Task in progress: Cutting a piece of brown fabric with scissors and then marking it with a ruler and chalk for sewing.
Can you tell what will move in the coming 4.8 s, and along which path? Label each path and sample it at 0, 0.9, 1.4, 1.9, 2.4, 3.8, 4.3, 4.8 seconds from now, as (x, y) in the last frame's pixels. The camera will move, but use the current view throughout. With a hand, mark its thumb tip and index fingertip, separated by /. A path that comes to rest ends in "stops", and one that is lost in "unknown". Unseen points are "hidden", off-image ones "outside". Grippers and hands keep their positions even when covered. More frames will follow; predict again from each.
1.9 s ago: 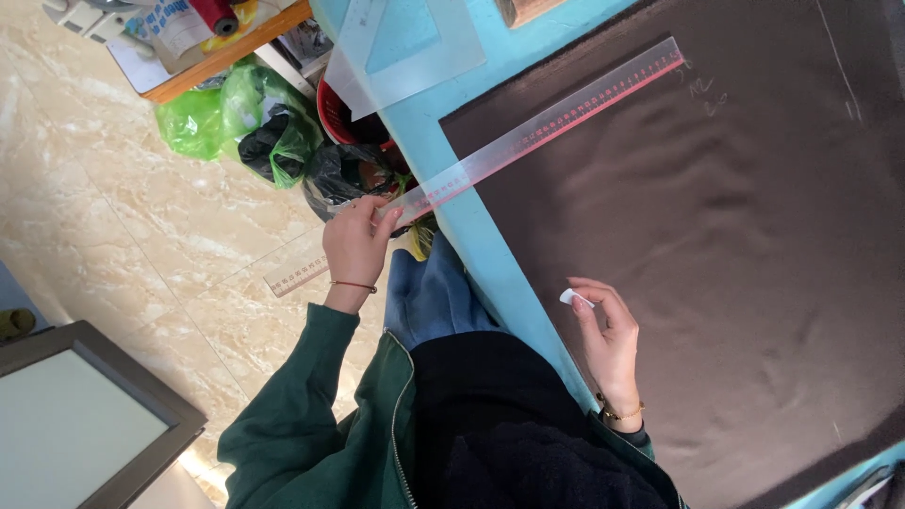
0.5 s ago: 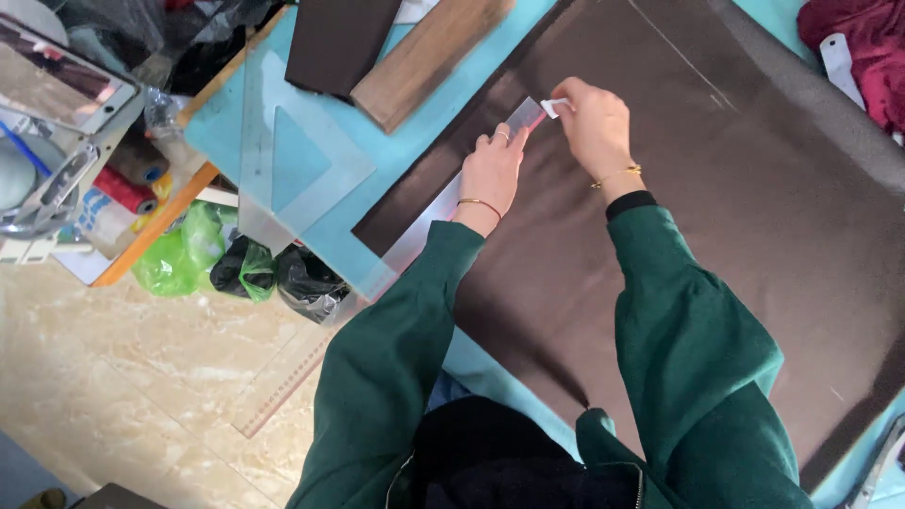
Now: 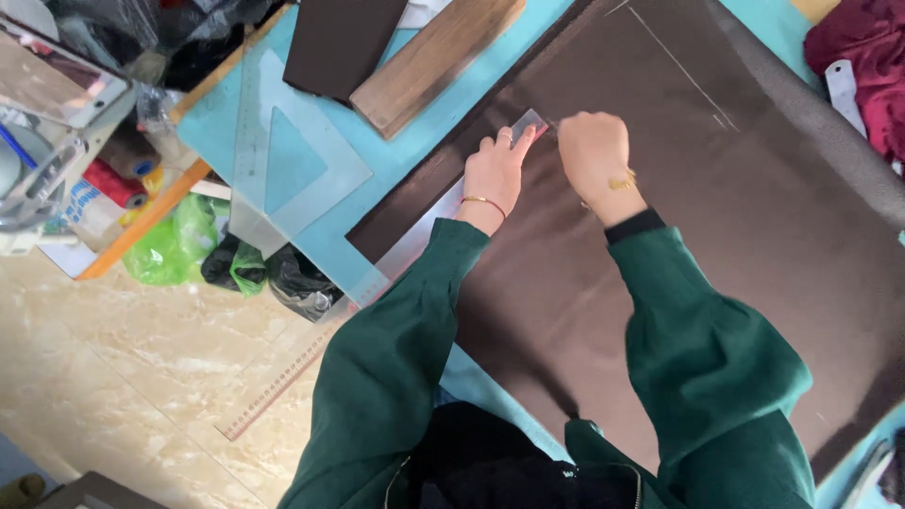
clear ruler with red edge: (387, 269) (384, 278) (509, 354) (555, 421) (540, 414) (551, 417) (555, 413) (564, 415)
white tailor's chalk: (551, 221) (532, 410) (561, 476) outside (573, 491) (594, 498) (626, 470) (656, 321)
left hand: (502, 167)/(530, 126) (375, 300)/(355, 280) (457, 407)/(447, 404) (518, 461)/(508, 461) (508, 462)/(495, 457) (520, 453)/(503, 446) (523, 452)/(504, 445) (534, 442)/(529, 431)
right hand: (592, 147)/(573, 158) (541, 418)/(535, 402) (565, 482)/(563, 468) outside (571, 488)/(577, 488) (591, 498)/(595, 495) (631, 466)/(633, 465) (662, 318)/(665, 316)

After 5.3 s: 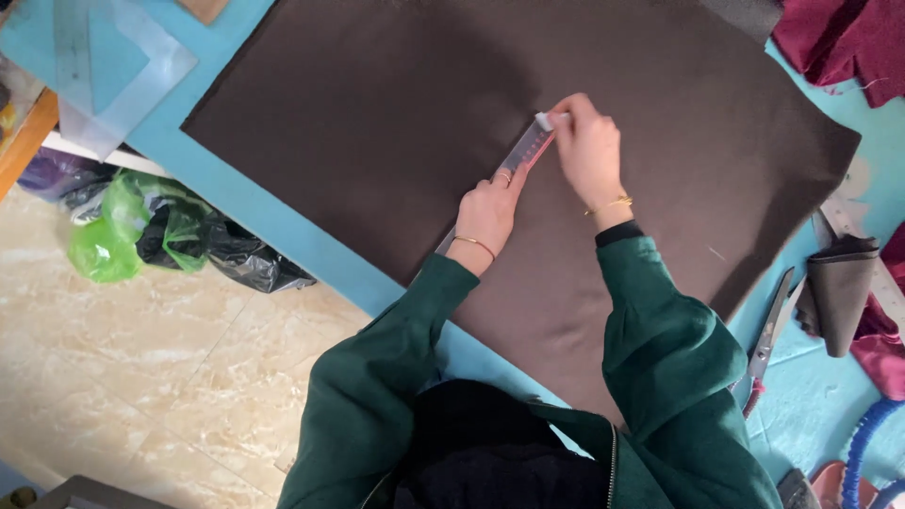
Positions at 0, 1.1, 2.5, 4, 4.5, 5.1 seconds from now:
clear ruler with red edge: (455, 236) (423, 284) (458, 71) (461, 51) (473, 66) (457, 55)
white tailor's chalk: (546, 122) (580, 333) (578, 181) (604, 126) outside (504, 57)
left hand: (505, 194)/(522, 167) (421, 320)/(397, 299) (368, 27)/outside (388, 17)/outside (430, 51)/outside (434, 45)/outside
right hand: (550, 119)/(551, 119) (592, 332)/(586, 329) (588, 178)/(582, 185) (611, 129)/(612, 131) outside (500, 49)/(511, 63)

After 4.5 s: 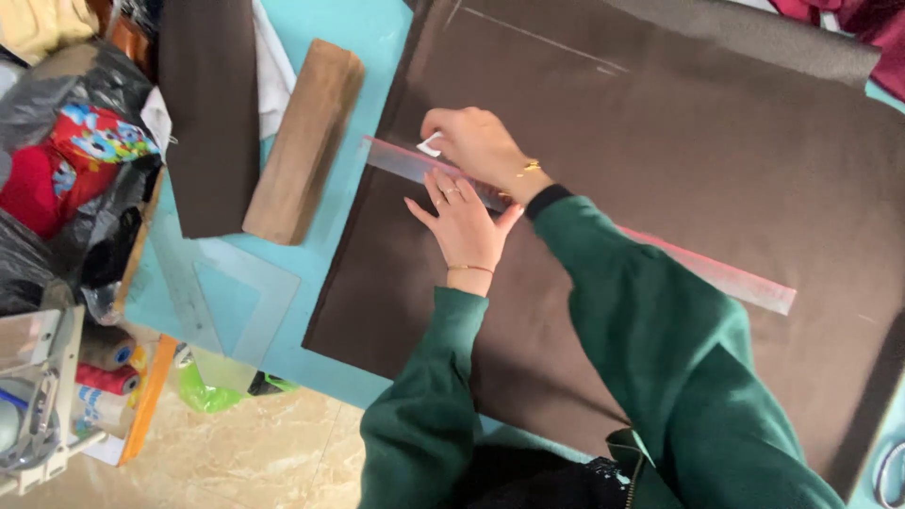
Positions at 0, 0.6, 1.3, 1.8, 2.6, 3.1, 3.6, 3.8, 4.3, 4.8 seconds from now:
clear ruler with red edge: (566, 221) (547, 213) (550, 215) (585, 220) (595, 229) (684, 260) (686, 261) (689, 260) (693, 262) (698, 262)
white tailor's chalk: (428, 146) (604, 215) (614, 219) (814, 287) (817, 307) outside outside (899, 341) (903, 343) outside
left hand: (514, 212)/(455, 181) (520, 208)/(449, 174) (637, 304)/(636, 247) (575, 237)/(557, 211) (387, 156)/(368, 162) (499, 198)/(480, 195) (499, 202)/(487, 200) (499, 202)/(486, 198) (500, 201)/(491, 199) (505, 199)/(508, 205)
right hand: (434, 145)/(430, 138) (598, 208)/(613, 218) (622, 219)/(625, 225) (824, 291)/(828, 300) (831, 319)/(821, 323) outside outside outside outside outside

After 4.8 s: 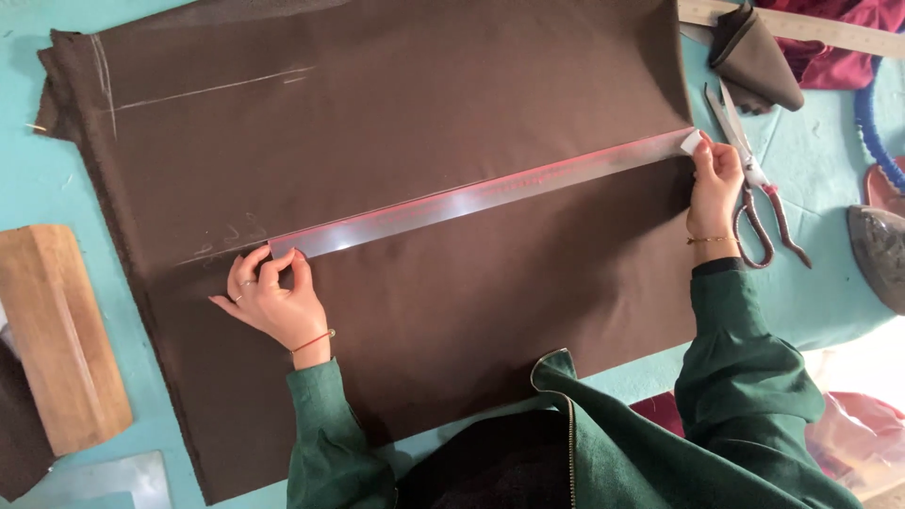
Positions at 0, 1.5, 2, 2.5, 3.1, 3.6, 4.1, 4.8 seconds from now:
clear ruler with red edge: (488, 194) (497, 196) (497, 196) (494, 197) (493, 197) (484, 205) (500, 189) outside
white tailor's chalk: (693, 143) (679, 146) (789, 182) (677, 135) (655, 139) (667, 164) (661, 168) (786, 145)
left hand: (291, 255)/(294, 261) (516, 236)/(493, 197) (647, 201)/(621, 173) (676, 193)/(656, 151) (672, 190)/(654, 150) (692, 213)/(665, 184) (636, 364)/(608, 346) (493, 411)/(475, 416)
right hand: (704, 144)/(704, 153) (682, 143)/(685, 143) (790, 179)/(784, 180) (681, 134)/(671, 127) (674, 128)/(677, 132) (672, 158)/(671, 145) (666, 159)/(675, 159) (796, 138)/(797, 147)

